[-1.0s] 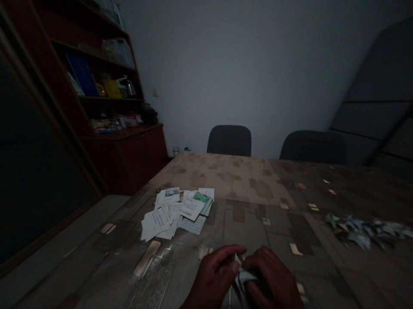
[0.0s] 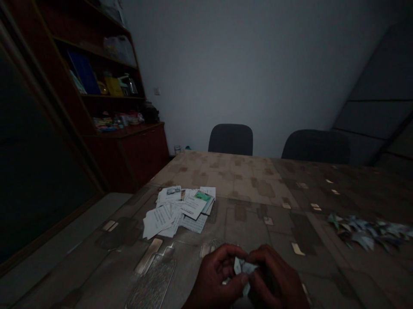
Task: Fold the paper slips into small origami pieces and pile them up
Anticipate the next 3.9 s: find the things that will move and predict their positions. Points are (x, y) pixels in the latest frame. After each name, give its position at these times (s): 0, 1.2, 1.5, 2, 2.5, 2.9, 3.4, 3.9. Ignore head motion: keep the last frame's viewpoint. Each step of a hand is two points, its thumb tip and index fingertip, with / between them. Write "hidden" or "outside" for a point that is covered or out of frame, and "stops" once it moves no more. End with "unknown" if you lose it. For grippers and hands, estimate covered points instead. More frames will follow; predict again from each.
folded white paper slip: (244, 269) (244, 277) (244, 276) (243, 269) (242, 273) (243, 278) stops
left hand: (247, 283)/(244, 260) (236, 286)/(250, 257) (238, 283)/(251, 255) (242, 279)/(246, 246) (244, 265)/(238, 263) (243, 272)/(241, 270) (241, 268)/(239, 269) (240, 266)/(235, 263)
right hand: (257, 270)/(248, 269) (250, 275)/(238, 271) (252, 276)/(240, 273) (251, 266)/(245, 273) (248, 266)/(246, 269) (250, 266)/(249, 276) (248, 263)/(249, 273) (248, 264)/(246, 271)

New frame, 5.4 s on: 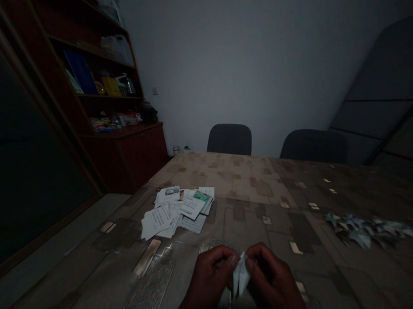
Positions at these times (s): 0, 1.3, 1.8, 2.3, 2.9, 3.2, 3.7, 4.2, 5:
left hand: (241, 255)/(239, 268) (244, 258)/(238, 269) (247, 263)/(239, 269) (243, 261)/(233, 267) (242, 257)/(232, 266) (244, 261)/(234, 268) (244, 273)/(234, 265) (243, 277)/(232, 262) (240, 278)/(231, 262)

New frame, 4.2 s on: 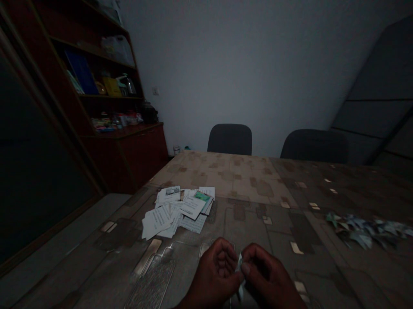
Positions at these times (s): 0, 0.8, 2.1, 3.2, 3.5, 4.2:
folded white paper slip: (240, 268) (241, 269) (233, 258) (242, 262) (241, 265) (241, 260)
left hand: (243, 278)/(233, 262) (241, 278)/(232, 263) (232, 242)/(227, 250) (243, 256)/(234, 267) (243, 259)/(234, 270) (244, 262)/(236, 271)
right hand: (241, 262)/(244, 270) (244, 255)/(249, 267) (244, 253)/(249, 270) (243, 257)/(245, 269) stops

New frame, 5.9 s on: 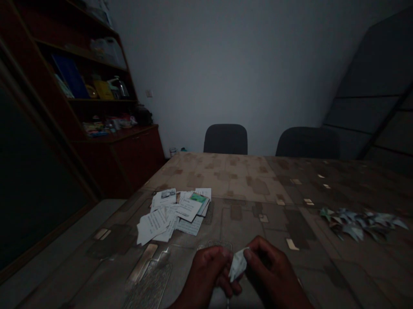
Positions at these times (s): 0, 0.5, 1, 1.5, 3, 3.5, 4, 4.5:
folded white paper slip: (237, 265) (241, 265) (243, 256) (244, 256) (243, 262) (242, 261) (241, 261) (243, 256)
left hand: (233, 248)/(236, 270) (243, 262)/(233, 271) (236, 269)/(236, 264) (236, 268)/(238, 262) (239, 269)/(238, 274) (239, 269)/(234, 266) (240, 271)/(233, 251) (235, 260)/(229, 251)
right hand: (244, 250)/(249, 265) (242, 257)/(243, 261) (245, 249)/(250, 259) (246, 253)/(245, 256) (247, 265)/(244, 271) (249, 266)/(245, 271) (248, 266)/(244, 269) (242, 256)/(242, 263)

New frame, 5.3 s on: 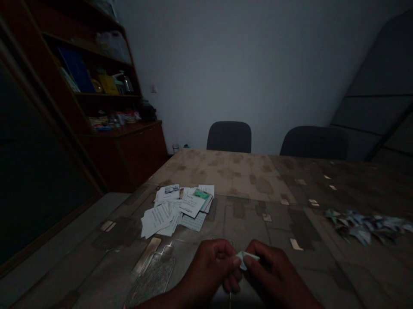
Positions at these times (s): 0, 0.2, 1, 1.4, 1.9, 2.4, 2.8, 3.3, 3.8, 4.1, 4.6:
folded white paper slip: (244, 259) (245, 258) (245, 256) (243, 254) (243, 255) (242, 254) (241, 253) (241, 254) (245, 244) (241, 250) (248, 273)
left hand: (243, 257)/(237, 264) (243, 257)/(236, 265) (247, 260)/(237, 265) (243, 259)/(235, 264) (245, 260)/(235, 265) (244, 260)/(234, 265) (240, 259)/(232, 260) (242, 256)/(234, 260) (243, 260)/(234, 246) (245, 250)/(231, 253) (252, 277)/(241, 276)
right hand: (243, 255)/(247, 272) (242, 262)/(244, 272) (241, 265)/(242, 269) (242, 263)/(243, 269) (243, 259)/(243, 268) (245, 250)/(250, 264) (251, 245)/(251, 254) (245, 252)/(253, 266) (253, 246)/(258, 262) (248, 259)/(248, 270) (249, 269)/(254, 280)

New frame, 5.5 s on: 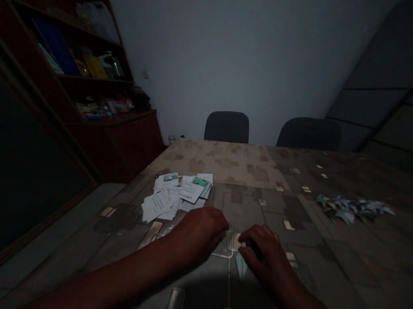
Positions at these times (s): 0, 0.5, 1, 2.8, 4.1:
left hand: (225, 236)/(228, 246) (233, 273)/(236, 274) (232, 271)/(235, 269) (237, 279)/(236, 265) (233, 275)/(239, 268)
right hand: (242, 248)/(240, 248) (246, 248)/(241, 240) (241, 245)/(241, 239) (248, 253)/(238, 235) (246, 236)/(245, 243)

